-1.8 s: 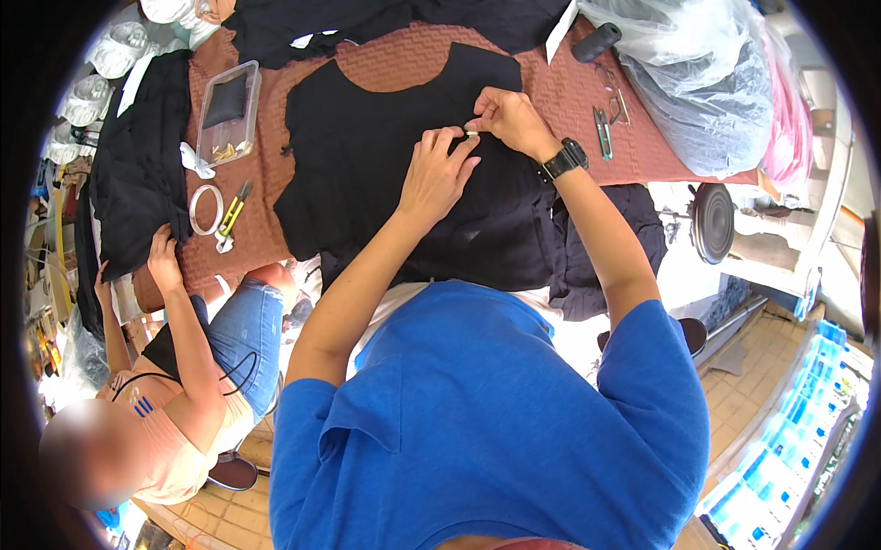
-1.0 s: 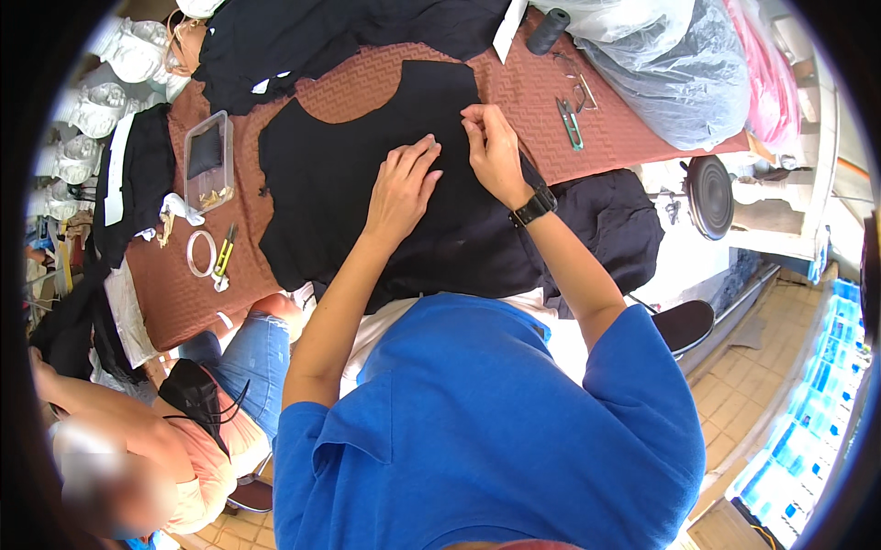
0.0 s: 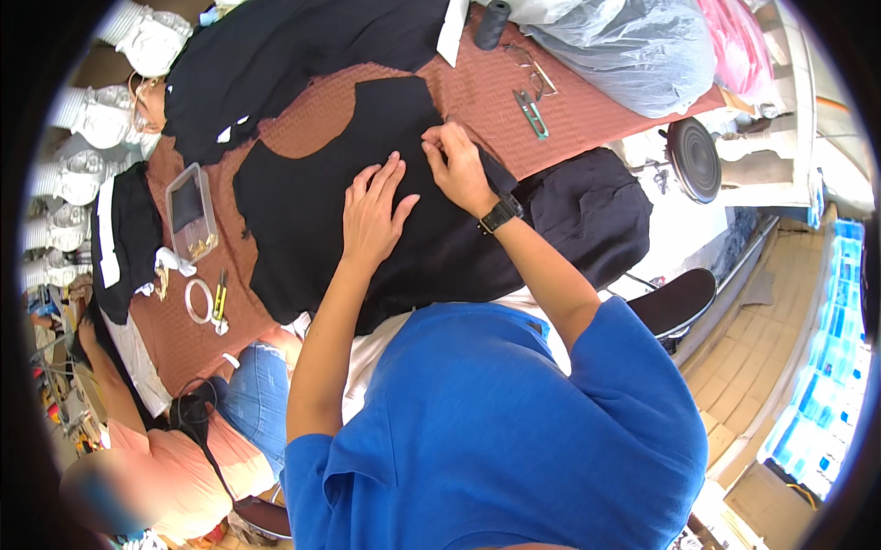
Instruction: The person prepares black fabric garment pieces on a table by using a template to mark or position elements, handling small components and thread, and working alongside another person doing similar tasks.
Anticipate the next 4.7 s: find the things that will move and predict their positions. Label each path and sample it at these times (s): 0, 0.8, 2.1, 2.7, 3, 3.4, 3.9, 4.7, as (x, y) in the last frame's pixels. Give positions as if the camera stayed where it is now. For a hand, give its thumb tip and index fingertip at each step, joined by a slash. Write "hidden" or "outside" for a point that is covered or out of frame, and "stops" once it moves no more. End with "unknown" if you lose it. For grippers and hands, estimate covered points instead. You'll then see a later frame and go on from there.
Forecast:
black garment piece: (341, 220) (341, 220) (278, 122) (356, 181) stops

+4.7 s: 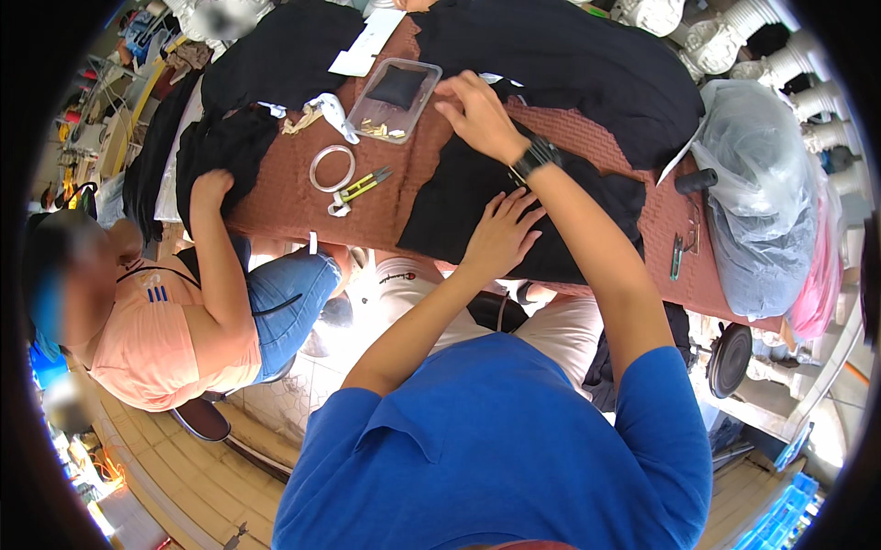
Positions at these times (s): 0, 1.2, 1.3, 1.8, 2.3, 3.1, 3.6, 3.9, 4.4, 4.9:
sewing needle: hidden hidden hidden hidden (571, 204) (588, 233) (593, 241) (637, 247) hidden hidden
left hand: (538, 234)/(541, 210) (539, 234)/(540, 215) (538, 234)/(541, 215) (480, 174)/(467, 151) (556, 203)/(554, 206) (579, 232)/(577, 232) (573, 229)/(569, 232) (540, 267)/(539, 277) (569, 310)/(581, 275) (552, 248)/(553, 247)
right hand: (442, 107)/(443, 92) (412, 68)/(413, 68) (415, 63)/(418, 64) (507, 129)/(505, 130) (583, 209)/(584, 202) (598, 242)/(600, 234) (601, 249)/(602, 243) (643, 254)/(644, 252) (639, 258)/(632, 251) (627, 228)/(636, 215)

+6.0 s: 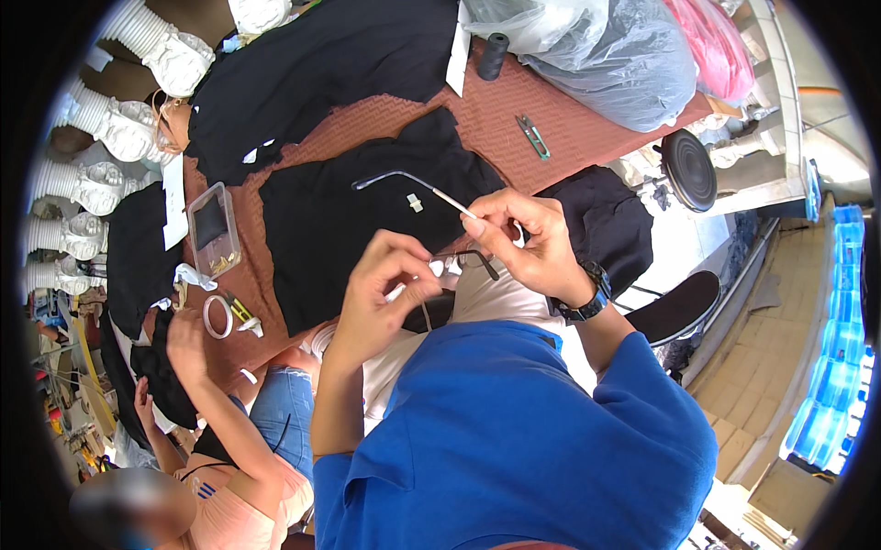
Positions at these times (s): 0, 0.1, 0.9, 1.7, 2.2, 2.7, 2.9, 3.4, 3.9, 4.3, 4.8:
metal-framed eyeglasses: (475, 227) (464, 242) (419, 409) (397, 480) hidden hidden hidden hidden hidden hidden hidden
black thread spool: (491, 56) (491, 56) (491, 56) (491, 56) (491, 56) (491, 56) (491, 56) (489, 59) (451, 158) (468, 175) (491, 104)
left hand: (434, 285)/(429, 285) (436, 310)/(430, 309) (301, 494)/(316, 493) outside unknown
right hand: (470, 226)/(469, 224) (457, 235)/(455, 234) (608, 421)/(622, 378) (683, 514)/(710, 520) (716, 418)/(770, 319) (771, 350)/(813, 200) (519, 28)/(538, 4) (484, 58)/(497, 34) (448, 178)/(468, 117) (447, 199)/(455, 137) (489, 112)/(497, 74)

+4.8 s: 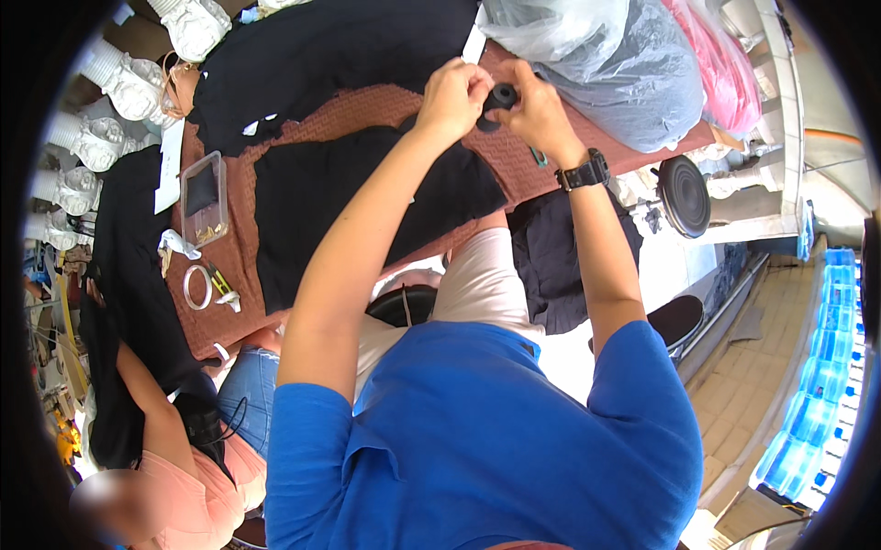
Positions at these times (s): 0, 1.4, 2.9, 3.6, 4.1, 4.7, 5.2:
black thread spool: (497, 104) (486, 132) (486, 132) (522, 111) (497, 129) stops
left hand: (486, 81)/(484, 80) (329, 162)/(326, 152) (462, 172)/(458, 172) (518, 112)/(515, 106) (510, 99)/(504, 95) (391, 67)/(386, 70) (339, 173)/(335, 168)
right hand: (494, 112)/(507, 76) (469, 10)/(467, 8) (505, 142)/(507, 141) (510, 138)/(509, 139) (551, 79)/(550, 81) outside (439, 113)/(411, 98)

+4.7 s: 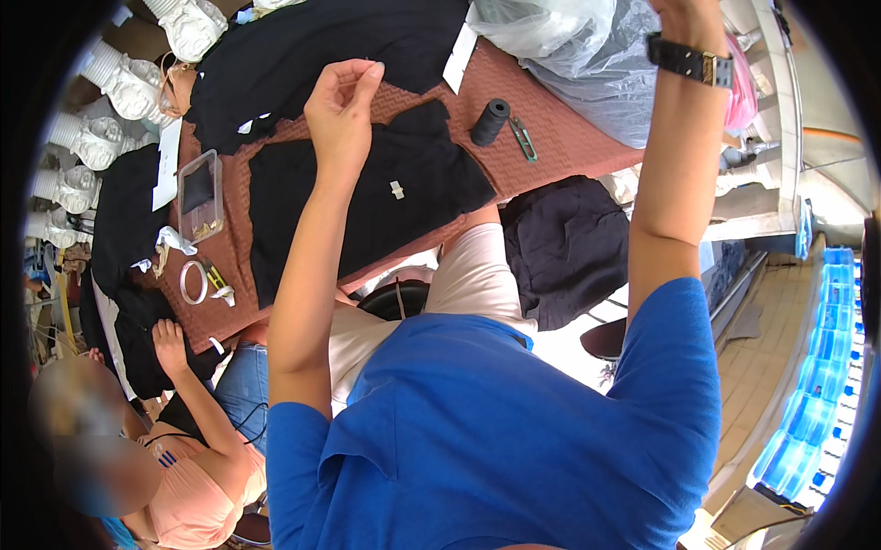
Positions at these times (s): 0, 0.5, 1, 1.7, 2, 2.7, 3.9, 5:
left hand: (378, 66)/(373, 69) (327, 170)/(323, 165) (328, 219)/(327, 191) (309, 195)/(312, 195) (309, 194)/(306, 190) (321, 164)/(317, 159) (314, 167)/(309, 161) (314, 171)/(308, 162)
right hand: outside (409, 108)/(383, 95) (340, 216)/(338, 179) (313, 201)/(325, 202) (320, 179)/(326, 182) (324, 158)/(324, 155) (317, 161)/(313, 161) unknown

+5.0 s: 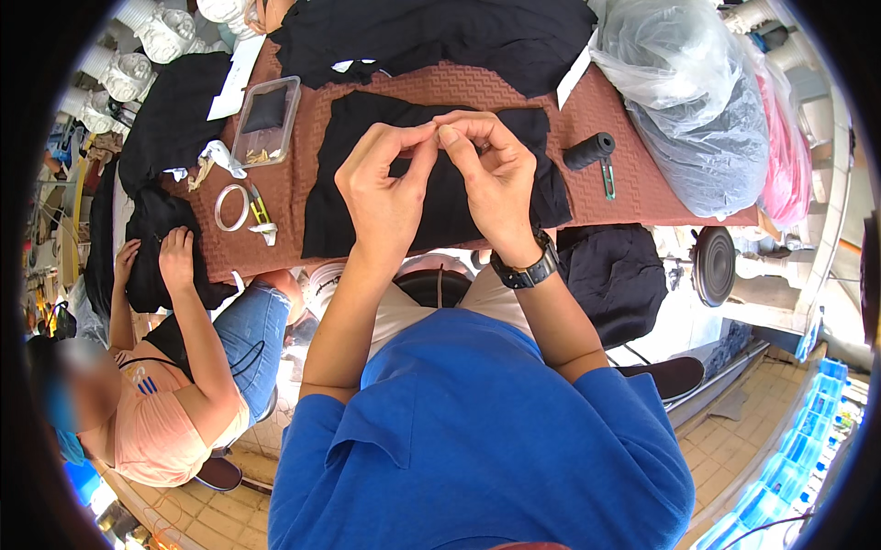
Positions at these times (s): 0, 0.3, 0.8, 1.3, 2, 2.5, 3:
left hand: (431, 138)/(431, 127) (432, 137)/(431, 129) (436, 137)/(433, 129) (437, 140)/(434, 132) (439, 146)/(437, 138) (448, 165)/(446, 149) (455, 156)/(453, 160)

